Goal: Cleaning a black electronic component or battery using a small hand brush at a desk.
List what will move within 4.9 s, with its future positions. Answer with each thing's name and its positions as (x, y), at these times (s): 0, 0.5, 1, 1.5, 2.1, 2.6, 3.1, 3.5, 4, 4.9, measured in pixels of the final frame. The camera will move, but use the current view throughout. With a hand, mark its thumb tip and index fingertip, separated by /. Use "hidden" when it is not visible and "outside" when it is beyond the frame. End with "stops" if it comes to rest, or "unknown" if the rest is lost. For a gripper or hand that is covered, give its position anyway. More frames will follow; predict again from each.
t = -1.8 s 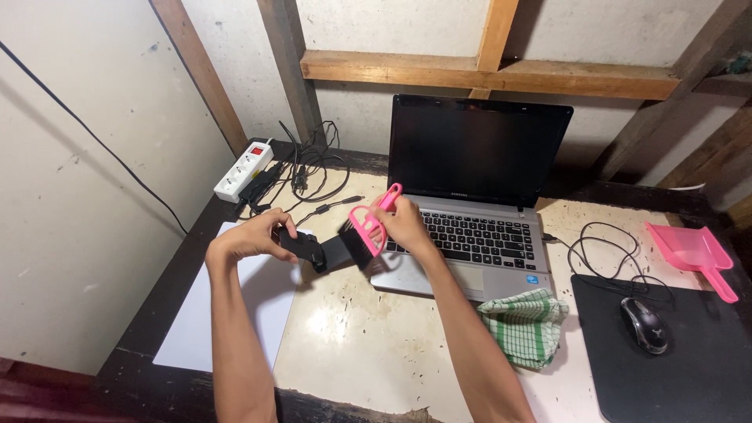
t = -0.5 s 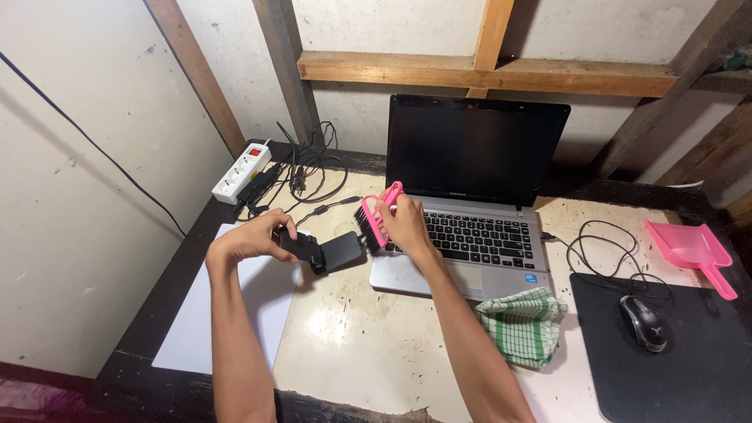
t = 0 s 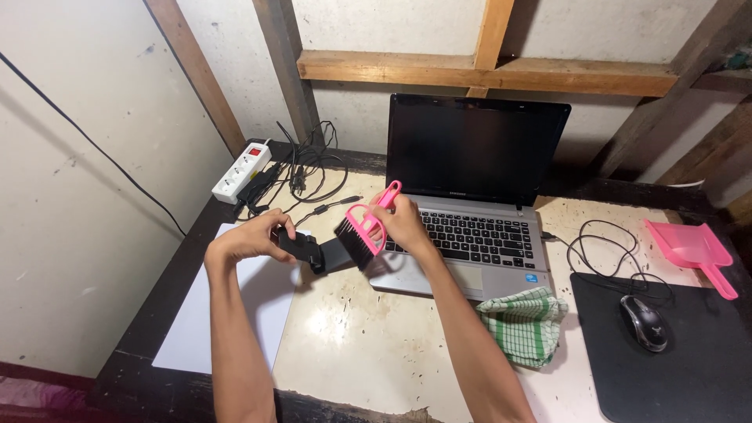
pink hand brush with black bristles: (364, 230) (375, 217) (369, 223) (370, 215) (367, 213) (378, 209) (387, 235) (392, 246) (401, 276) (412, 291)
left hand: (291, 266)/(291, 240) (292, 266)/(292, 240) (294, 266)/(292, 241) (295, 266)/(294, 240) (299, 264)/(298, 239) (304, 258)/(306, 229) (302, 234)/(316, 215) (308, 234)/(314, 214) (311, 230)/(315, 212) (324, 224)/(327, 213)
right hand: (368, 212)/(366, 207) (381, 205)/(378, 202) (376, 208)/(373, 209) (375, 202)/(375, 200) (369, 204)/(368, 203) (386, 193)/(388, 189) (388, 206)/(391, 191) (389, 221)/(393, 180) (392, 240)/(379, 213) (408, 254)/(404, 240)

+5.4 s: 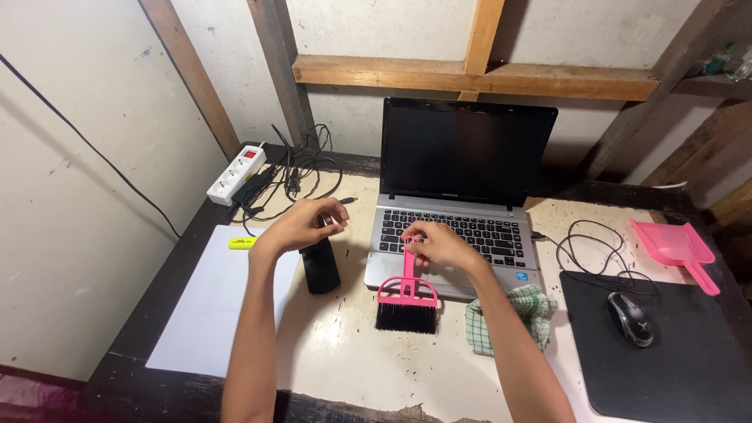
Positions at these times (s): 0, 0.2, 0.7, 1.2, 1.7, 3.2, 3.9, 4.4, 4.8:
left hand: (340, 232)/(343, 223) (324, 216)/(326, 206) (306, 210)/(308, 201) (305, 215)/(307, 212) (307, 220)/(312, 217) (305, 222)/(308, 222) (309, 230)/(310, 231) (313, 239)/(314, 238) (312, 236)/(314, 236)
right hand: (409, 249)/(405, 241) (411, 250)/(406, 246) (417, 250)/(413, 248) (419, 249)/(414, 246) (420, 230)/(415, 225) (401, 235)/(395, 230) (391, 237)/(384, 233) stops

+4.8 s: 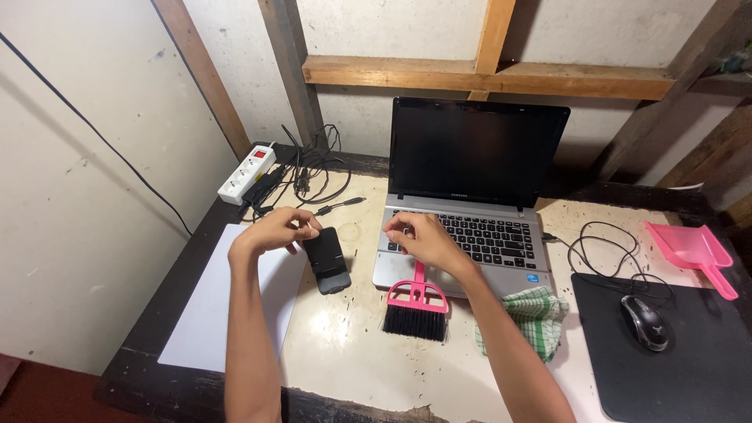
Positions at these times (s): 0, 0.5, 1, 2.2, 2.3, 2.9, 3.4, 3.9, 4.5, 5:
left hand: (316, 235)/(318, 235) (314, 235)/(319, 230) (317, 243)/(320, 237) (323, 254)/(324, 247) stops
right hand: (395, 238)/(388, 234) (393, 238)/(387, 234) (370, 261)/(365, 255) (349, 285)/(343, 275) (351, 283)/(345, 277) (353, 278)/(349, 273) (347, 286)/(350, 283) (336, 290)/(322, 280) (338, 291)/(320, 282) (338, 299)/(332, 296)

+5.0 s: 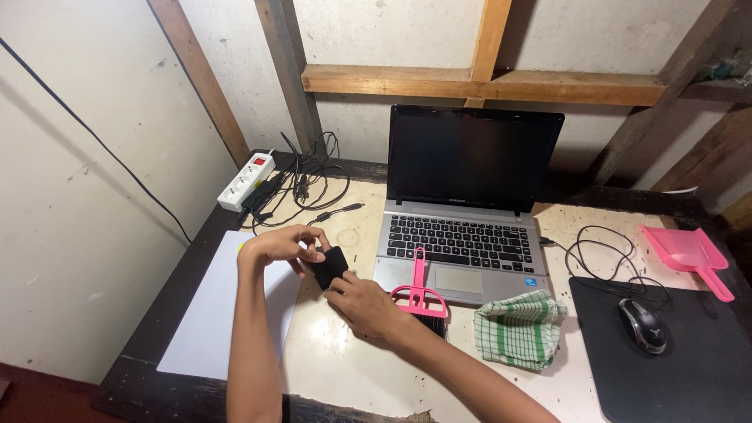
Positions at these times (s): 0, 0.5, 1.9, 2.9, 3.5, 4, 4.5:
right hand: (339, 303)/(333, 300) (356, 275)/(349, 267) (357, 285)/(350, 280) (357, 282)/(345, 272) stops

